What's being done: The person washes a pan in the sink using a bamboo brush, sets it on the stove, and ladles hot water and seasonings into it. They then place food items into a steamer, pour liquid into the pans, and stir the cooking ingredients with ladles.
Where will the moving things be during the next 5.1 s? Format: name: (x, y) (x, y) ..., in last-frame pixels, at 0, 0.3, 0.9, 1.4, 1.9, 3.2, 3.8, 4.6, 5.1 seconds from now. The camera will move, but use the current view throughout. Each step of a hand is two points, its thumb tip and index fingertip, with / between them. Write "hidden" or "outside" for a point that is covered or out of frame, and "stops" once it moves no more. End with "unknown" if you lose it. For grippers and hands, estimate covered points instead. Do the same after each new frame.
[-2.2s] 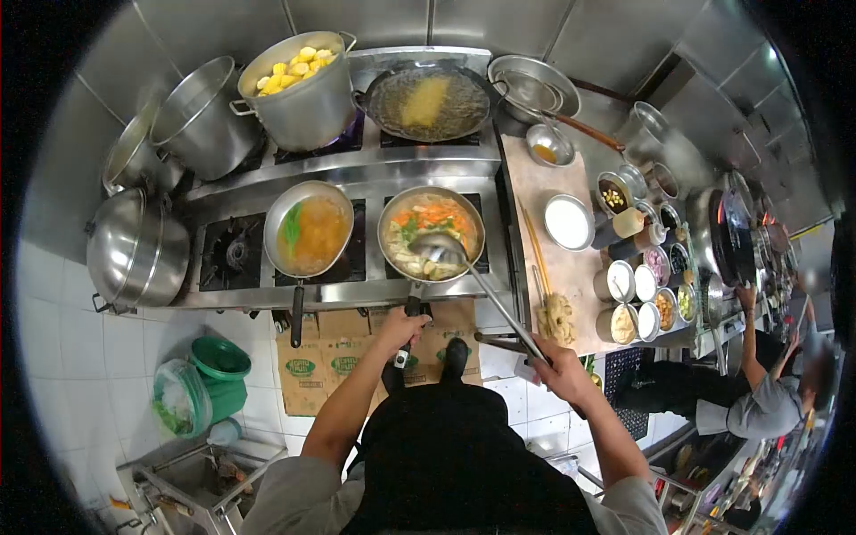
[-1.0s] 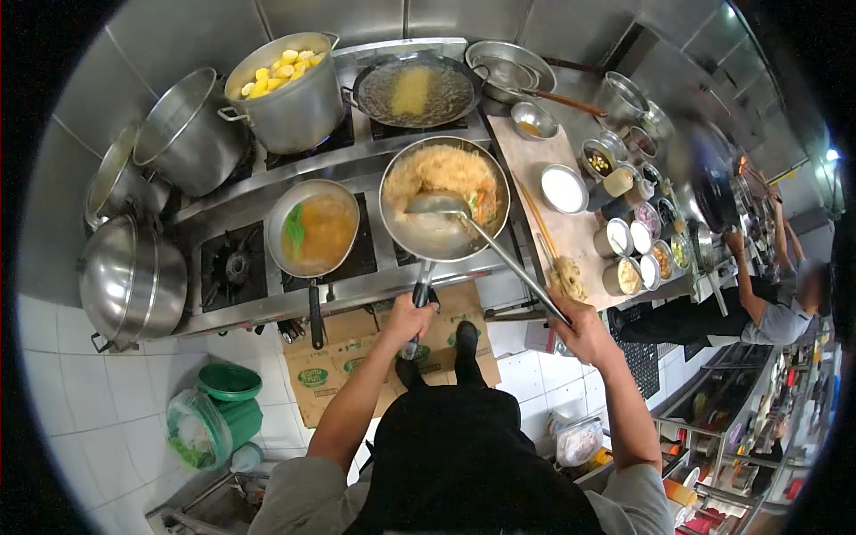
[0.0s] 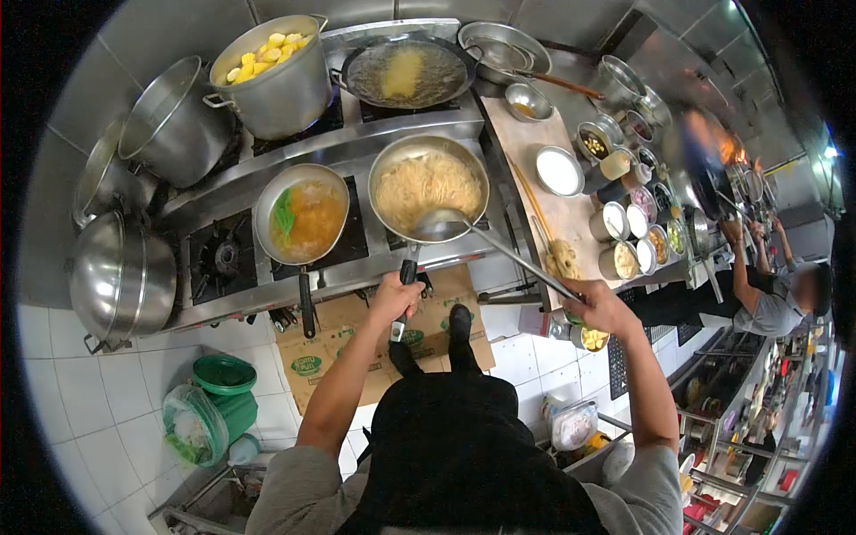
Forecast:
long steel ladle with wooden grip: (500, 247) (501, 219) (459, 222) (470, 217) (457, 234) (490, 191) (483, 219) (452, 208) (487, 200)
left hand: (423, 286)/(414, 289) (424, 290)/(417, 293) (428, 270)/(420, 275) (418, 268)/(417, 280) (406, 283)/(404, 287) (417, 289)/(416, 282) (414, 282)/(417, 284) (413, 282)/(415, 282) (398, 282)/(400, 285)
right hand: (570, 306)/(561, 279) (574, 298)/(565, 269) (512, 270)/(504, 244) (503, 265)/(504, 242) (485, 291)/(481, 270) (552, 190)/(540, 185) (515, 270)/(516, 247) (491, 263)/(486, 233) (524, 279)/(524, 249)

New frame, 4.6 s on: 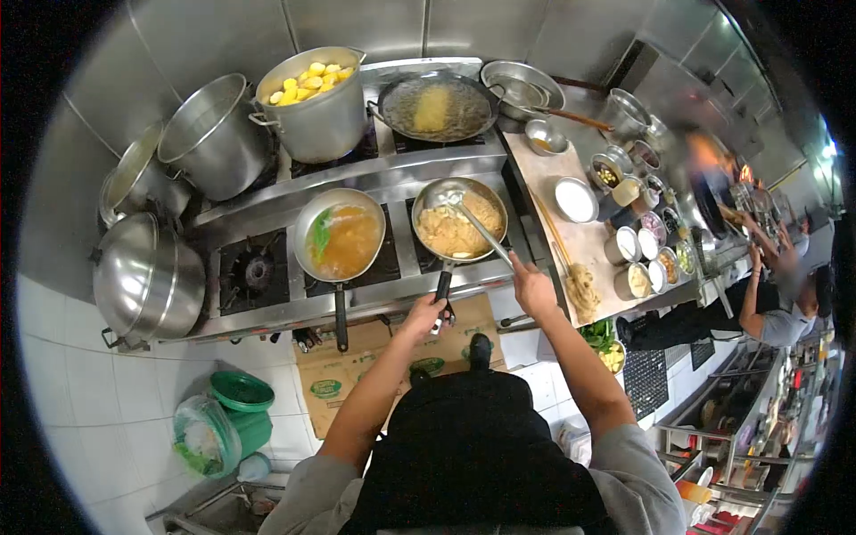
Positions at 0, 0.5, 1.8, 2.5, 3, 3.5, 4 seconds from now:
long steel ladle with wooden grip: (483, 231) (516, 223) hidden (569, 146) stops
wire mesh skimmer: (519, 95) (519, 95) (529, 86) (481, 94) (456, 108) (447, 110) (441, 111)
left hand: (446, 300)/(447, 301) (432, 299)/(432, 304) (434, 371)/(427, 381) (423, 392)/(422, 399) unknown
right hand: (518, 282)/(513, 254) (549, 294)/(549, 265) (544, 124)/(541, 125) (522, 138)/(520, 141) (513, 149)/(510, 150) (508, 147)/(511, 148) (530, 135)/(521, 135)

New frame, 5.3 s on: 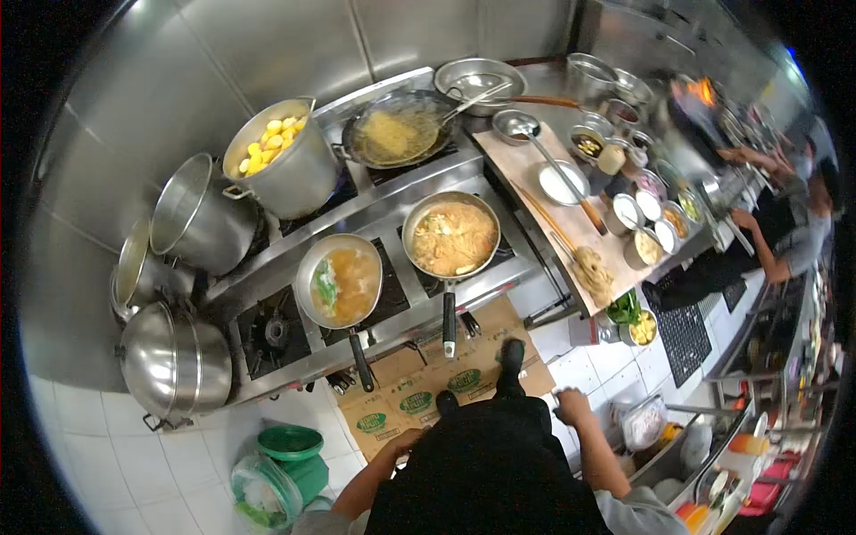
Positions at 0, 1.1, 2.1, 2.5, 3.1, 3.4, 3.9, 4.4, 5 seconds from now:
red stove knob: hidden (508, 299) (503, 287) (503, 287) (501, 289) (499, 289) (499, 288) (496, 288) (491, 286)
left hand: (431, 430)/(432, 436) (470, 462)/(454, 435) (460, 426)/(440, 396) stops
right hand: (551, 401)/(552, 390) (520, 441)/(525, 432) (516, 287)/(522, 290) (516, 288)/(524, 289) (516, 284)/(523, 285) (514, 284)/(523, 286) (516, 286)/(525, 288) (514, 285)/(521, 285) (515, 290)/(514, 290)

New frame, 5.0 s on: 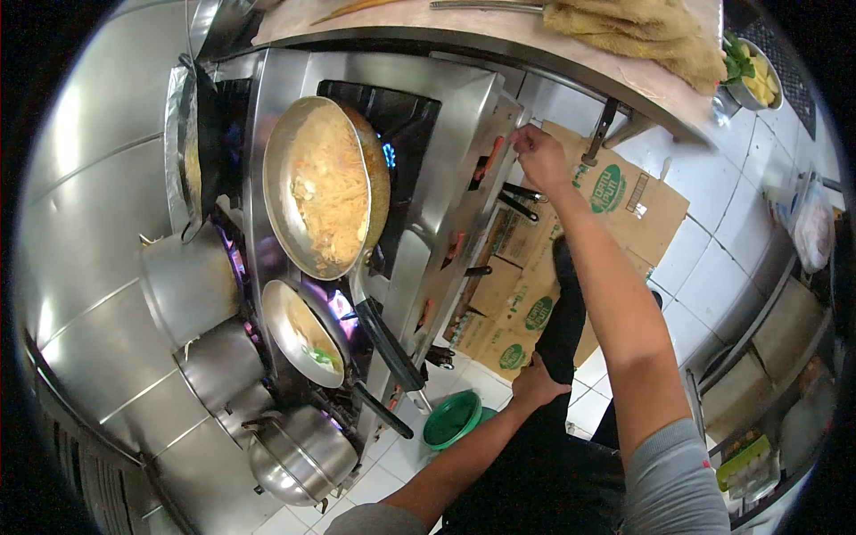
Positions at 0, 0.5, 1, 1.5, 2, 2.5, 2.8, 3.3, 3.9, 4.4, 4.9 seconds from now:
long steel ladle with wooden grip: outside outside outside outside outside outside outside outside outside (133, 358) (170, 413)
left hand: (568, 391)/(529, 352) (569, 390)/(531, 353) (572, 390)/(534, 352) (591, 382)/(552, 359) (494, 438)/(510, 435) (374, 403)/(390, 394) (374, 412)/(394, 408) (462, 464)/(473, 465) (465, 444)/(475, 439) (454, 446)/(469, 447) (377, 487)/(385, 488)
right hand: (519, 139)/(518, 140) (516, 137)/(515, 135) (558, 222)/(560, 227) (706, 386)/(703, 384) (723, 385)/(720, 375) (695, 386)/(691, 386) (614, 422)/(630, 391) outside outside (141, 416)/(139, 398) (189, 477)/(193, 475)

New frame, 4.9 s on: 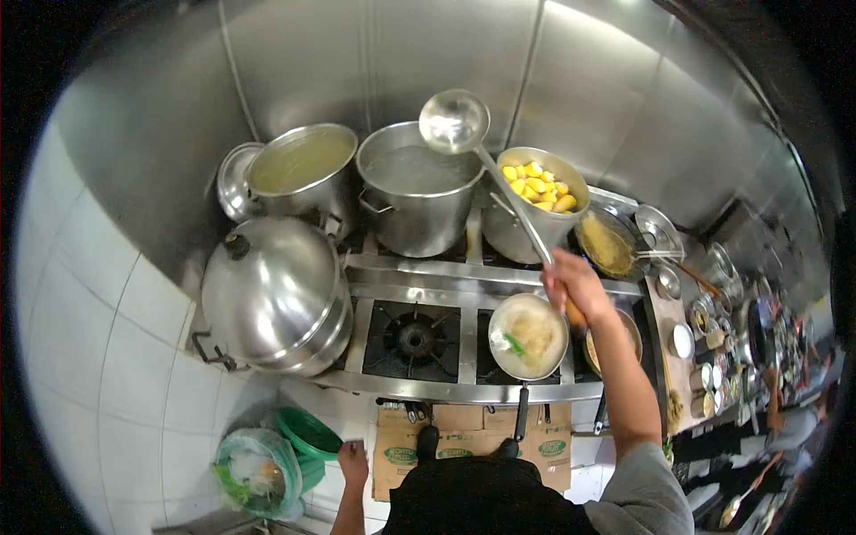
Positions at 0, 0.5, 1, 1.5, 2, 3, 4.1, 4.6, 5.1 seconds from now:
long steel ladle with wooden grip: (506, 190) (567, 375) (628, 387) (496, 166) (446, 183) (458, 188) (332, 520) (353, 466) (386, 479)
left hand: (363, 441)/(361, 449) (536, 266)/(531, 248) (485, 363)/(478, 365) (391, 517)/(370, 512) (353, 491)/(348, 493) outside unknown
right hand: (550, 268)/(544, 272) (589, 489)/(587, 463) (625, 479)/(627, 459) (533, 229)/(537, 220) (450, 189)/(456, 193) (461, 260)/(470, 240) outside (382, 497)/(393, 501) (451, 518)/(456, 515)

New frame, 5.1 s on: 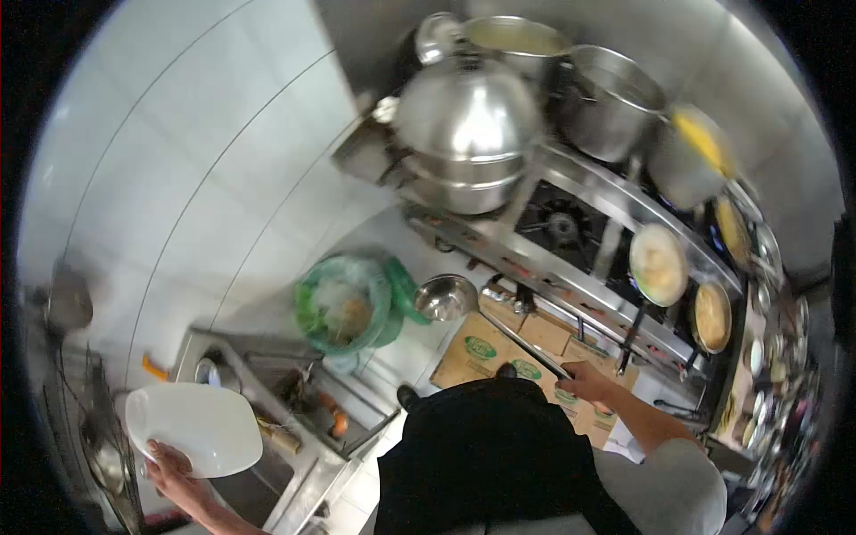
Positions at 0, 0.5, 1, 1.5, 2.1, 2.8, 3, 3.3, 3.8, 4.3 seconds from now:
long steel ladle with wooden grip: (503, 329) (665, 307) (695, 299) (695, 285) (685, 299) (650, 236) (567, 239) (400, 313) (330, 362) (428, 378)
white plastic water jug: (195, 428) (483, 72) (597, 53) (575, 48) outside (412, 200) (298, 426) (218, 503) (194, 493) (177, 476)
left hand: (147, 439)/(164, 453) outside/(453, 19) (622, 24)/(604, 23) (611, 54)/(593, 36) (591, 39)/(592, 26) (422, 151)/(383, 167) (271, 382)/(266, 388) (195, 499)/(203, 507) (175, 497)/(182, 504) (180, 466)/(177, 471)
right hand: (559, 385)/(562, 385) (656, 398)/(657, 405) (666, 366)/(665, 375) (667, 338)/(667, 349) (648, 355)/(647, 368) (636, 348)/(637, 352) (592, 356)/(590, 357) (483, 380)/(491, 378) (385, 420)/(398, 418) (460, 432)/(468, 439)

